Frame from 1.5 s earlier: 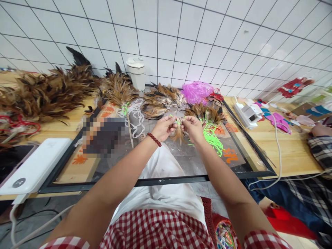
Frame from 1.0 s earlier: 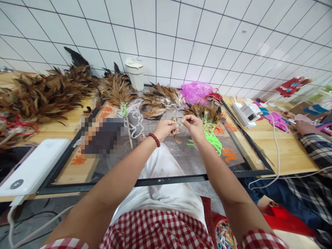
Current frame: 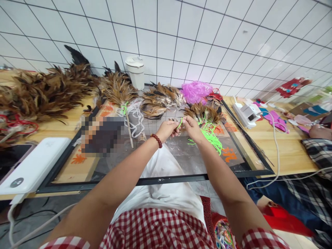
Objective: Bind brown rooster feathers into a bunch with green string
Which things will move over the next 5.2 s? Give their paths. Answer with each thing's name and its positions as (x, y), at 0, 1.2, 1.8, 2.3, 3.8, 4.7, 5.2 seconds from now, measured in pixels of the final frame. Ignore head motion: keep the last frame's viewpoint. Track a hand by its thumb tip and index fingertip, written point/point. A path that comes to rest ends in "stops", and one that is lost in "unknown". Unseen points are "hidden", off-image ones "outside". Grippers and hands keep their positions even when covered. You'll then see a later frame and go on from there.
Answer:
brown feather bunch tied with green string: (178, 128) (178, 127) (178, 127) (179, 127) (178, 126) (177, 128) (175, 114)
left hand: (180, 123)/(180, 129) (177, 127)/(177, 121) (175, 126)/(179, 119) (169, 124)/(173, 120) (175, 121)/(175, 121) (168, 118)/(167, 120) (167, 109)/(165, 114)
right hand: (181, 120)/(182, 124) (179, 123)/(178, 123) (178, 125)/(178, 127) (181, 126)/(183, 128) (178, 121)/(180, 125) (183, 128)/(185, 128) (179, 124)/(178, 127)

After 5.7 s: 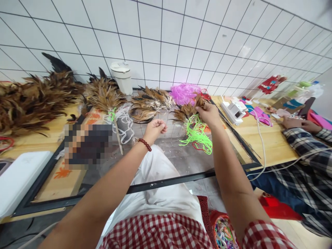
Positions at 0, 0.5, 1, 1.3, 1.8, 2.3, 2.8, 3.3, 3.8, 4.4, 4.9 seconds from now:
brown feather bunch tied with green string: (200, 103) (197, 112) (197, 108) (196, 107) (196, 111) hidden hidden hidden hidden hidden hidden
bundle of neon green strings: (200, 138) (194, 137) (197, 142) (197, 142) (197, 142) (201, 145) (209, 137) stops
left hand: (167, 125)/(164, 125) (167, 127)/(165, 126) (167, 127)/(166, 126) (167, 128)/(166, 127) (167, 128)/(166, 126) (167, 127)/(166, 126) (154, 119)/(153, 118) (168, 127)/(171, 126) (173, 134)/(178, 133) stops
right hand: (194, 109)/(194, 110) (189, 139)/(188, 136) unknown

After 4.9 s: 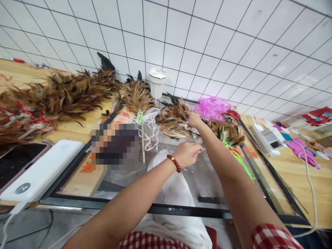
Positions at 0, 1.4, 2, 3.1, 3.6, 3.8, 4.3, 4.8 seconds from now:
untied bunch of brown rooster feathers: hidden (192, 129) (188, 126) (185, 122) (184, 121) (184, 120) (186, 122) (177, 117)
left hand: (198, 152)/(203, 153) (193, 136)/(192, 137) (189, 131)/(188, 133) (190, 128)/(187, 130) (184, 122)/(183, 125) (186, 124)/(184, 127) (189, 131)/(189, 133) (182, 121)/(180, 123)

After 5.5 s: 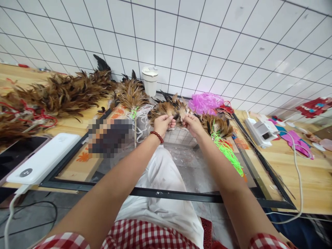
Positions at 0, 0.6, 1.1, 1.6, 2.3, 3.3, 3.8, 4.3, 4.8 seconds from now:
untied bunch of brown rooster feathers: (169, 112) (172, 113) (164, 110) (166, 110) (172, 113) (173, 114) (180, 118) (176, 116) (167, 110)
left hand: (174, 116)/(173, 118) (175, 117)/(174, 119) (168, 112)/(167, 115) (170, 112)/(170, 116) (176, 118)/(176, 120) (177, 119)/(176, 121) (183, 125)/(183, 129) (179, 120)/(179, 122) (172, 113)/(172, 115)
right hand: (182, 118)/(183, 119) (177, 119)/(176, 120) (177, 129)/(177, 131) (183, 115)/(186, 117) (176, 119)/(177, 120) (174, 123)/(180, 110) (182, 122)/(181, 123) (176, 124)/(179, 114) (183, 117)/(183, 112)

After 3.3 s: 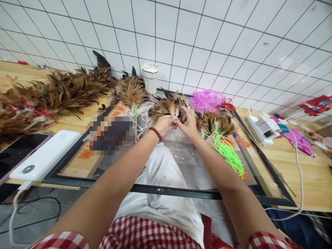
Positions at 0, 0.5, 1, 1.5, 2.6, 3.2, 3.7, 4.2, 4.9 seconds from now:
untied bunch of brown rooster feathers: (174, 111) (181, 115) (177, 113) (168, 108) (173, 110) (176, 114) (167, 106) (169, 107) (177, 110)
left hand: (177, 117)/(177, 119) (184, 123)/(183, 126) (180, 118)/(180, 119) (172, 111)/(173, 113) (178, 114)/(177, 116) (181, 118)/(179, 120) (172, 109)/(172, 112) (171, 109)/(171, 112) (181, 116)/(180, 119)
right hand: (175, 120)/(181, 108) (183, 119)/(182, 121) (177, 122)/(179, 112) (183, 115)/(184, 110) (188, 109)/(188, 110) (186, 109)/(186, 109) (178, 118)/(178, 118) (179, 120)/(178, 122) (181, 115)/(181, 116)

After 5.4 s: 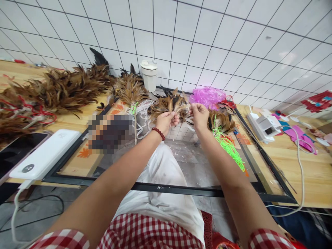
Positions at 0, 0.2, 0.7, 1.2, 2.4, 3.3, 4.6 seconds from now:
untied bunch of brown rooster feathers: (172, 106) (174, 107) (172, 107) (181, 111) (170, 104) (174, 107) (177, 109)
left hand: (176, 112)/(176, 115) (178, 112)/(178, 115) (177, 111)/(177, 114) (185, 119)/(184, 122) (172, 110)/(173, 112) (178, 113)/(179, 115) (181, 115)/(181, 118)
right hand: (192, 103)/(192, 106) (194, 102)/(192, 104) (178, 115)/(177, 115) (182, 115)/(183, 118) (183, 116)/(184, 118) (182, 111)/(184, 112) (182, 111)/(184, 114)

